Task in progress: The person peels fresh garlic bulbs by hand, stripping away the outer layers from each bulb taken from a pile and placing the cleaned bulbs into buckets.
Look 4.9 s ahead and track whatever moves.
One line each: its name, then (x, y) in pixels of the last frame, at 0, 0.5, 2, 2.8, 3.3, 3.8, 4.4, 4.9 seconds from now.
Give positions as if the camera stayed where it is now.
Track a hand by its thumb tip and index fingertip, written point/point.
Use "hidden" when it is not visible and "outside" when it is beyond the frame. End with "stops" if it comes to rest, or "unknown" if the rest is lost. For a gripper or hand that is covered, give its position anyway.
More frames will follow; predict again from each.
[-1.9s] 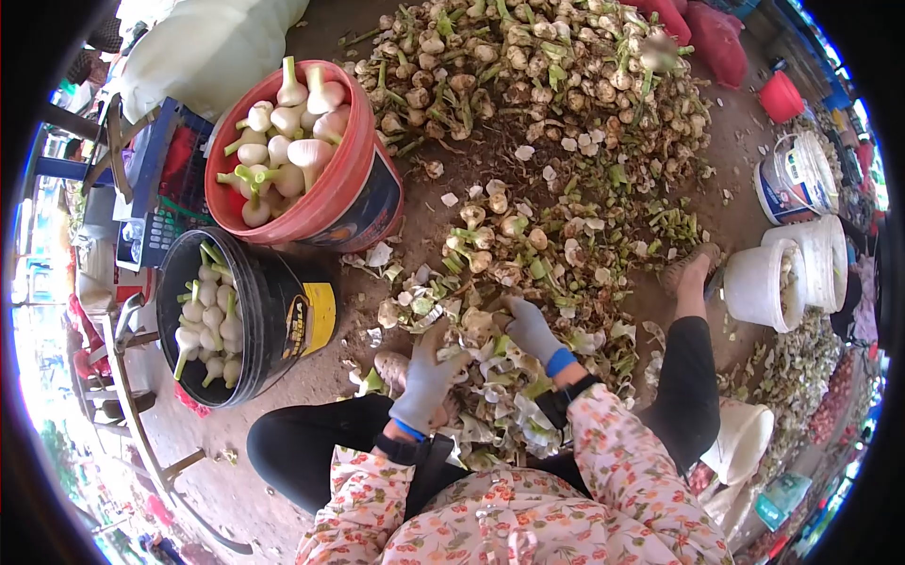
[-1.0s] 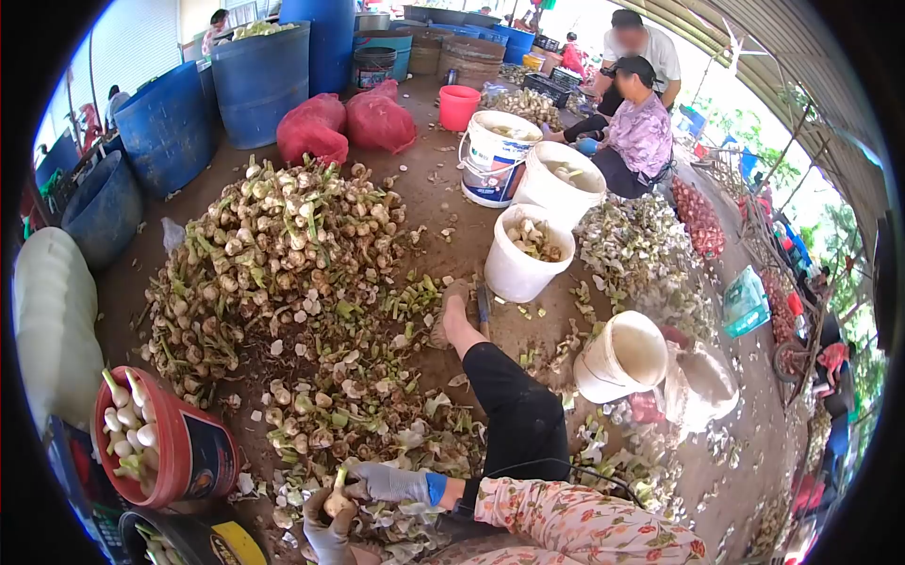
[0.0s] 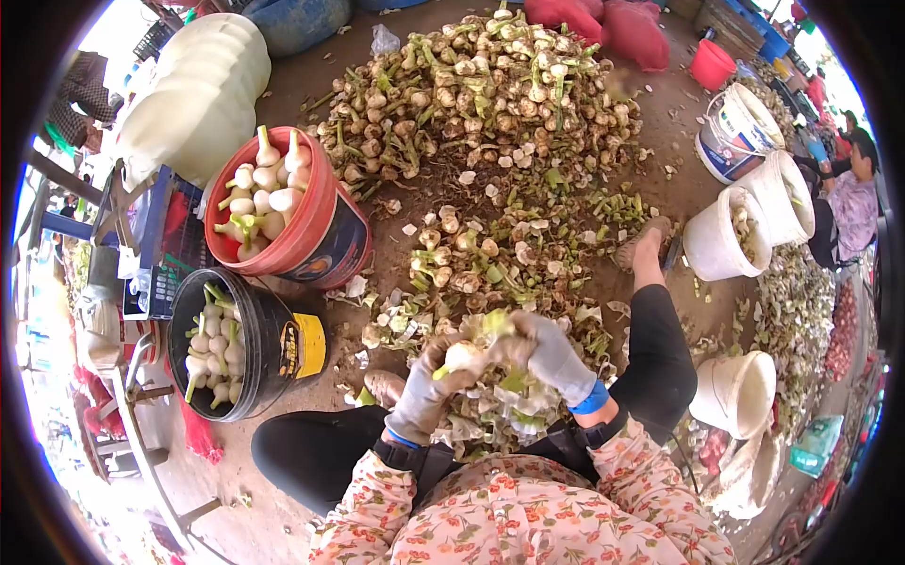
garlic bulb: (464, 360) (460, 366) (234, 323) hidden hidden hidden hidden hidden
garlic bulb: hidden hidden hidden (464, 333) (475, 359) (480, 372) (462, 356) (392, 358)
left hand: (475, 374)/(464, 336) (467, 383)/(463, 343) (246, 346)/(269, 319) (428, 343)/(430, 335) (483, 382)/(472, 338) (485, 391)/(478, 349) (461, 373)/(461, 341) (367, 360)/(398, 331)
right hand: (506, 346)/(498, 341) (487, 352)/(488, 335) (508, 374)/(512, 368) (466, 333)/(468, 328) (475, 349)/(474, 337) (495, 369)/(486, 355) (498, 368)/(488, 349) (508, 349)/(501, 343)

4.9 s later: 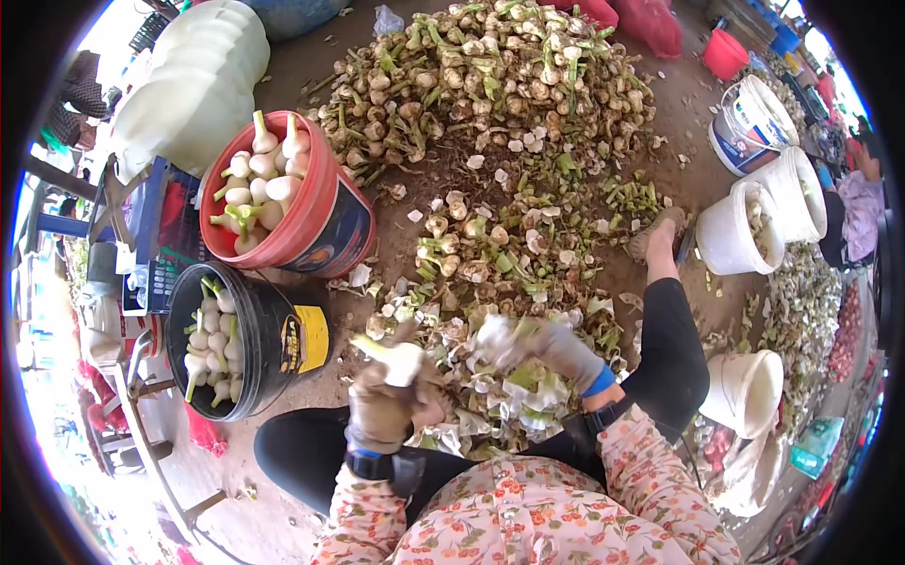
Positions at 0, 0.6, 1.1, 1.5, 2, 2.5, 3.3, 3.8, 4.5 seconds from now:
garlic bulb: hidden hidden (454, 337) (475, 375) (484, 374) (478, 379) (467, 356) (474, 396) (498, 356)
left hand: (372, 366)/(405, 331) (407, 312)/(410, 303) (470, 357)/(450, 318) (487, 409)/(480, 346) (494, 390)/(476, 339) (495, 404)/(475, 347) (462, 374)/(443, 331) (487, 433)/(473, 361) (487, 392)/(482, 343)
right hand: (520, 346)/(512, 339) (475, 284)/(475, 270) (478, 332)/(480, 299) (502, 368)/(490, 352) (500, 353)/(493, 331) (505, 366)/(490, 348) (510, 367)/(498, 355) (527, 407)/(510, 389) (517, 372)/(521, 357)

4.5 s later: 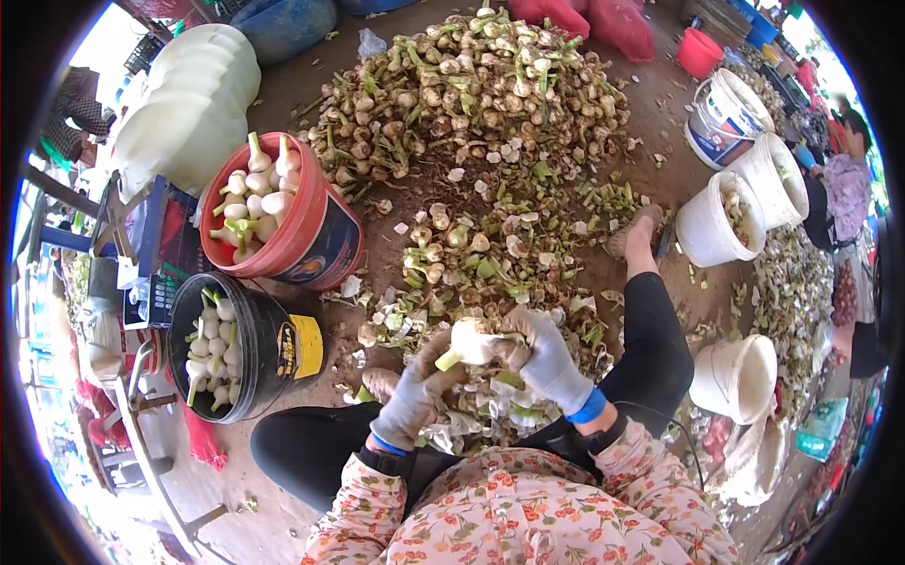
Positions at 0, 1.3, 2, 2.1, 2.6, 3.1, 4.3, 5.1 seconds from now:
garlic bulb: (471, 340) (395, 320) hidden hidden hidden hidden hidden hidden
garlic bulb: (458, 236) (458, 236) (453, 234) (438, 255) (445, 297) (455, 320) (459, 336) (439, 331)
left hand: (462, 372)/(459, 332) (373, 305)/(395, 302) (452, 283)/(452, 269) (432, 285)/(414, 257) (457, 320)/(435, 278) (458, 341)/(451, 302) (440, 341)/(456, 322) (399, 321)/(455, 321)
right hand: (489, 353)/(492, 340) (456, 397)/(435, 382) (457, 240)/(458, 227) (448, 245)/(451, 236) (453, 282)/(450, 278) (480, 311)/(467, 301) (480, 319)/(466, 305) (466, 327)/(459, 316)

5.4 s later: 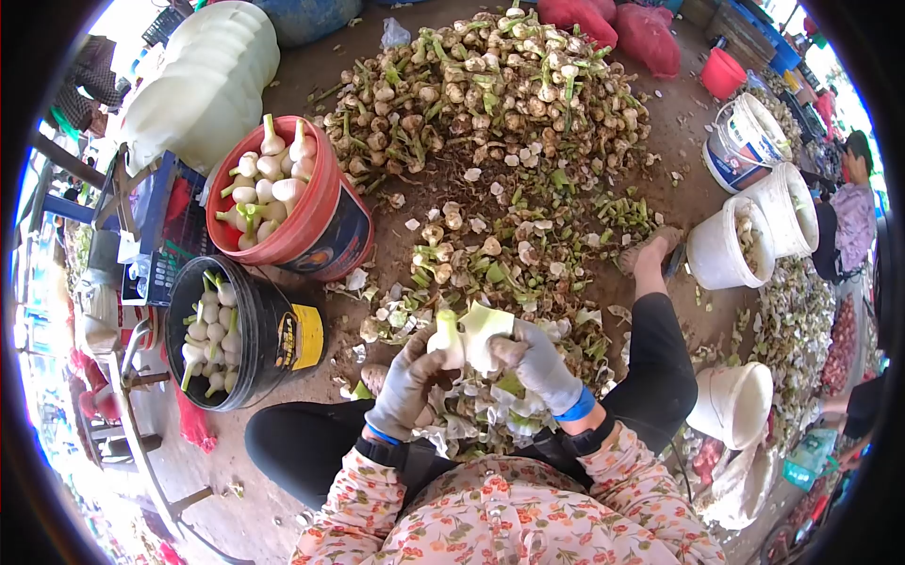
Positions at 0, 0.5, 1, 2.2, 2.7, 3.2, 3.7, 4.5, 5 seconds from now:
garlic bulb: (447, 346) (398, 349) (230, 304) hidden hidden hidden hidden hidden hidden
garlic bulb: hidden hidden hidden (446, 319) (445, 321) (418, 338) (408, 325) (361, 308) (372, 308)
left hand: (443, 355)/(444, 328) (370, 334)/(398, 331) (207, 321)/(218, 290) (458, 345)/(443, 305) (433, 321)/(436, 308) (409, 333)/(438, 333) (376, 324)/(402, 314) (348, 306)/(355, 307) (367, 309)/(362, 311)
right hand: (489, 341)/(475, 332) (477, 361)/(464, 360) (507, 338)/(508, 329) (454, 310)/(448, 306) (465, 316)/(460, 303) (481, 309)/(469, 306) (517, 296)/(480, 286) (445, 310)/(441, 285) (394, 307)/(388, 292)

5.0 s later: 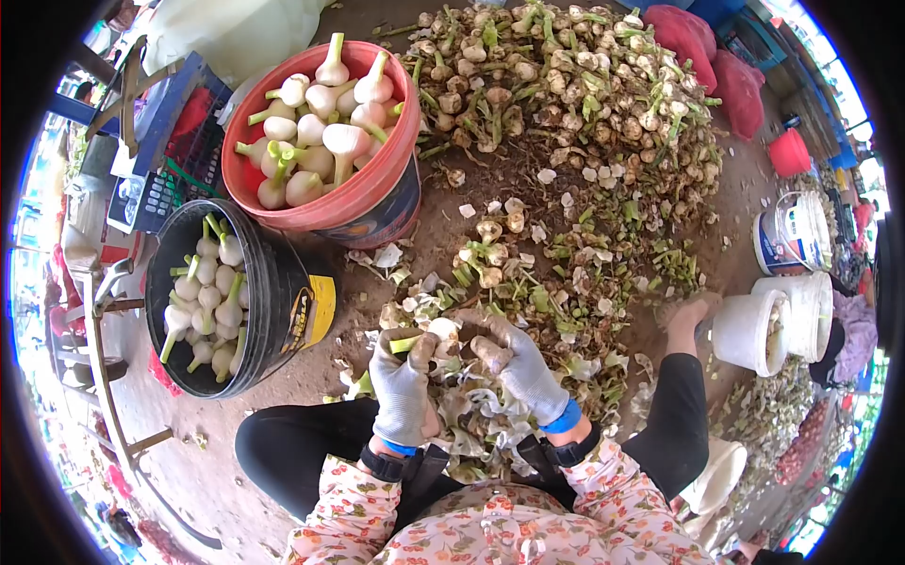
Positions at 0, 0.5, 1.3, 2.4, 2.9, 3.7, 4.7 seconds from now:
garlic bulb: (438, 336) (423, 333) (290, 323) hidden hidden hidden hidden
garlic bulb: (491, 277) (491, 277) (491, 277) (472, 342) (461, 353) (471, 352) (418, 358)
left hand: (432, 336)/(423, 336) (411, 333)/(407, 331) (286, 321)/(291, 304) (483, 371)/(465, 322) (424, 335)/(479, 336) (488, 380)/(468, 337) (419, 341)/(443, 353)
right hand: (469, 344)/(462, 319) (457, 334)/(462, 306) (463, 299)/(472, 286) (487, 335)/(485, 333) (500, 359)/(492, 348) (499, 373)/(505, 350) (476, 464)/(465, 446)

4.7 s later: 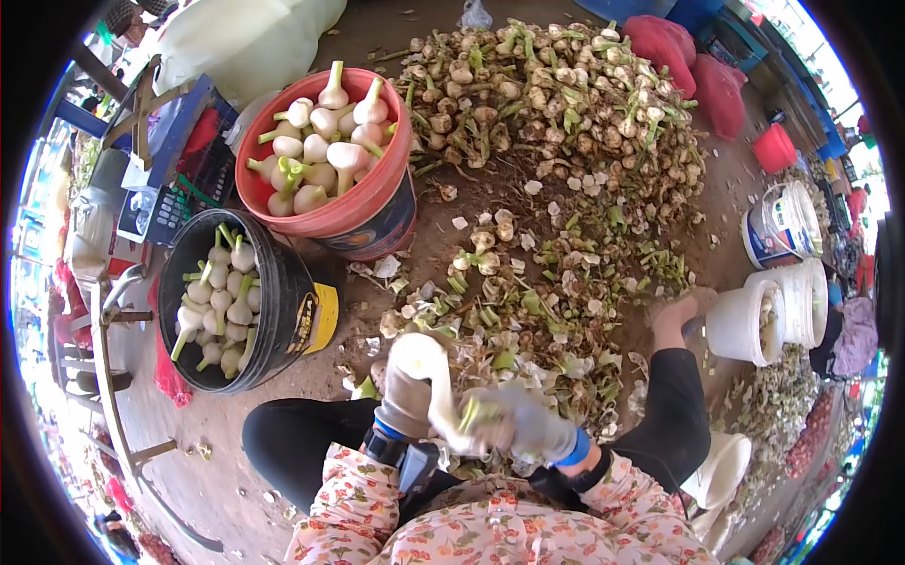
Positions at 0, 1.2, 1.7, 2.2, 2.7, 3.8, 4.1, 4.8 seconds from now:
garlic bulb: (488, 263) (449, 323) (458, 335) (454, 336) (455, 330) (462, 335) (452, 325) (460, 356)
left hand: (414, 331)/(436, 342) (461, 327)/(438, 289) (471, 352)/(449, 306) (445, 354)/(449, 320) (460, 347)/(452, 309) (433, 331)/(438, 320) (445, 338)/(436, 308) (466, 394)/(460, 309)
right hand: (467, 437)/(457, 421) (467, 284)/(460, 291) (468, 323)/(461, 318) (480, 342)/(468, 322) (472, 335)/(473, 302) (493, 342)/(482, 329) (497, 351)/(486, 347) (492, 341)/(495, 296)

